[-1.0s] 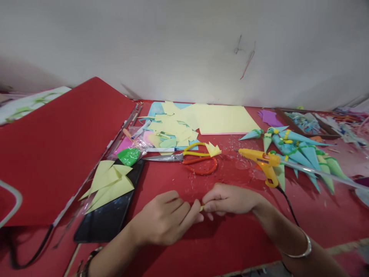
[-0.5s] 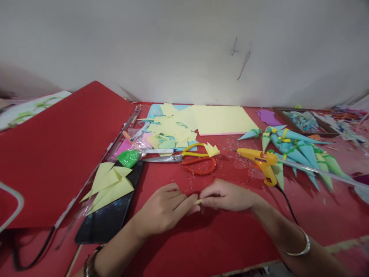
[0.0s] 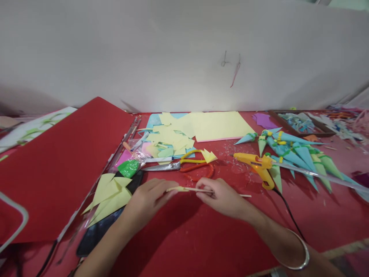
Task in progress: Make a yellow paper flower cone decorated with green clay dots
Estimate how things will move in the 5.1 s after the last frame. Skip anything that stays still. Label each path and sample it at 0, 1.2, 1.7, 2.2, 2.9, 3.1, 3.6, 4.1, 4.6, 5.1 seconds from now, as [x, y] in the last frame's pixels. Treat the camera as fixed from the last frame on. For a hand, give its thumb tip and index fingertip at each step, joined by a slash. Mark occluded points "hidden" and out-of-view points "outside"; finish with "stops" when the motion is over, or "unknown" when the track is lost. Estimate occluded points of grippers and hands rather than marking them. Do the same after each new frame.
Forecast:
thin wooden stick: [214, 192] [224, 190] [221, 187] [220, 178] [214, 192] [211, 194] [212, 195] [212, 194] [212, 190] [215, 193]
curled yellow paper petals: [178, 189] hidden hidden [183, 163] stops
stack of small yellow paper triangles: [209, 156] [217, 159] [210, 156] [188, 177] [195, 184] [192, 188] [195, 193] [195, 192] [195, 185] [195, 183]
left hand: [175, 190]/[177, 187] [214, 159]/[213, 154] [203, 153]/[207, 154] [183, 173]/[188, 167] [187, 181]/[195, 178] [194, 193]/[197, 179] [199, 198]/[195, 207] [195, 186]/[189, 202] [198, 192]/[198, 201] [190, 181]/[189, 199]
right hand: [199, 194]/[199, 195] [205, 191]/[201, 189] [200, 190]/[203, 190] [205, 183]/[205, 166] [204, 188]/[199, 189] [202, 191]/[199, 192] [200, 196]/[200, 200] [200, 192]/[207, 201] [200, 192]/[201, 192] [204, 189]/[199, 189]

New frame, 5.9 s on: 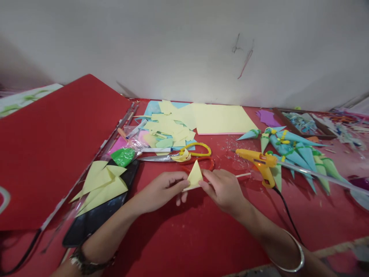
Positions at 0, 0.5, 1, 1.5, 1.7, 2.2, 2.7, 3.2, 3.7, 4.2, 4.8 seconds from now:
stack of small yellow paper triangles: [195, 175] [194, 174] [196, 183] [195, 182] [196, 179] [196, 180] [197, 179] [198, 181] [199, 182] [197, 181] [200, 181]
left hand: [193, 182]/[187, 196] [192, 185]/[186, 192] [190, 189]/[190, 198] [194, 191]/[185, 205] [197, 193]/[194, 193] [191, 188]/[188, 197] [189, 179]/[181, 192] [189, 176]/[181, 194] [191, 186]/[185, 193] [190, 175]/[184, 197] [191, 179]/[192, 185]
right hand: [200, 181]/[201, 178] [196, 181]/[201, 186] [201, 184]/[195, 179] [195, 185]/[198, 191] [196, 181]/[201, 190] [193, 189]/[194, 189] [195, 183]/[193, 187] [195, 185]/[193, 185] [195, 185]/[191, 188] [196, 186]/[195, 189] [198, 183]/[194, 183]

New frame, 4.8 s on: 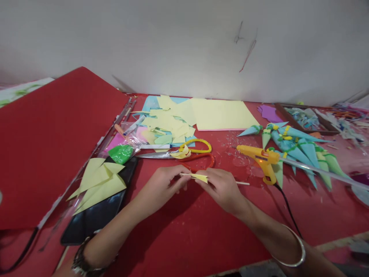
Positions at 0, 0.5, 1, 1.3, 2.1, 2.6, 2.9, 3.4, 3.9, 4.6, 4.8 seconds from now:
thin wooden stick: [214, 179] [216, 179] [217, 181] [216, 182] [217, 184] [214, 186] [217, 184] [214, 196] [211, 205] [207, 221] [209, 224]
stack of small yellow paper triangles: [200, 178] [200, 183] [198, 185] [199, 185] [200, 185] [202, 185] [199, 188] [190, 199] [185, 206] [179, 213] [179, 216]
left hand: [190, 176]/[191, 183] [189, 176]/[183, 190] [189, 178]/[197, 182] [189, 182]/[195, 185] [191, 182]/[188, 195] [193, 182]/[183, 196] [193, 179]/[185, 202] [183, 186]/[172, 217] [178, 207]/[164, 221] [171, 219]/[162, 228] [169, 216]/[147, 243]
right hand: [198, 180]/[193, 180] [196, 181]/[195, 181] [197, 181]/[195, 183] [197, 182]/[195, 185] [197, 185]/[192, 185] [199, 187]/[188, 184] [200, 187]/[192, 184] [193, 201]/[181, 192] [180, 210]/[181, 219] [177, 218]/[181, 221] [176, 222]/[180, 218]

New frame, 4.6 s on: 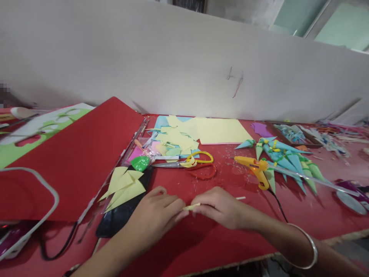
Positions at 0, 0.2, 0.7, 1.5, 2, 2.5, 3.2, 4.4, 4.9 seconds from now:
thin wooden stick: [214, 203] [216, 203] [228, 199] [220, 175] [204, 160] stops
stack of small yellow paper triangles: [192, 206] [193, 207] [191, 204] [166, 194] [184, 198] [187, 195] [189, 187] [190, 186] [192, 187]
left hand: [188, 208]/[179, 219] [186, 205]/[171, 226] [190, 197]/[181, 221] [160, 199]/[154, 215] [165, 197]/[175, 196] [170, 185]/[182, 183] [185, 191]/[185, 187] [183, 191]/[186, 193] [178, 189]/[183, 191]
right hand: [191, 208]/[193, 215] [191, 210]/[193, 212] [201, 204]/[195, 198] [210, 175]/[206, 175] [191, 187]/[186, 186] [190, 194]/[188, 190] [191, 193]/[188, 186] [192, 195]/[183, 185] [199, 186]/[192, 185]

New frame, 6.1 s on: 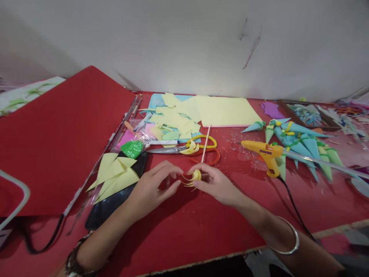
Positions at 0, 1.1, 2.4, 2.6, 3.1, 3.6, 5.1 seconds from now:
stack of small yellow paper triangles: [194, 178] [193, 185] [195, 192] [194, 191] [194, 189] [194, 192] [196, 193]
yellow hot glue gun: [266, 152] [266, 152] [266, 152] [266, 152] [267, 149] [259, 155] [225, 172]
left hand: [178, 180]/[182, 176] [176, 183]/[181, 185] [186, 194]/[189, 194] [183, 193]/[188, 192] [180, 191]/[189, 191] [183, 196]/[190, 193] [185, 195]/[190, 194]
right hand: [191, 183]/[189, 176] [233, 198]/[224, 185] [195, 202]/[192, 191] [220, 198]/[221, 193] [266, 160]/[272, 164] [251, 167]/[268, 164] [235, 179]/[231, 173]

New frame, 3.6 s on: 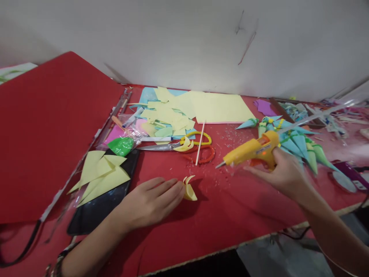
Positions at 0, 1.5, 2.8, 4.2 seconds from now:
yellow hot glue gun: [254, 152] [220, 169] stops
right hand: [246, 164]/[262, 161] [230, 176]/[226, 170] [228, 174]/[228, 173] [230, 172]/[225, 169]

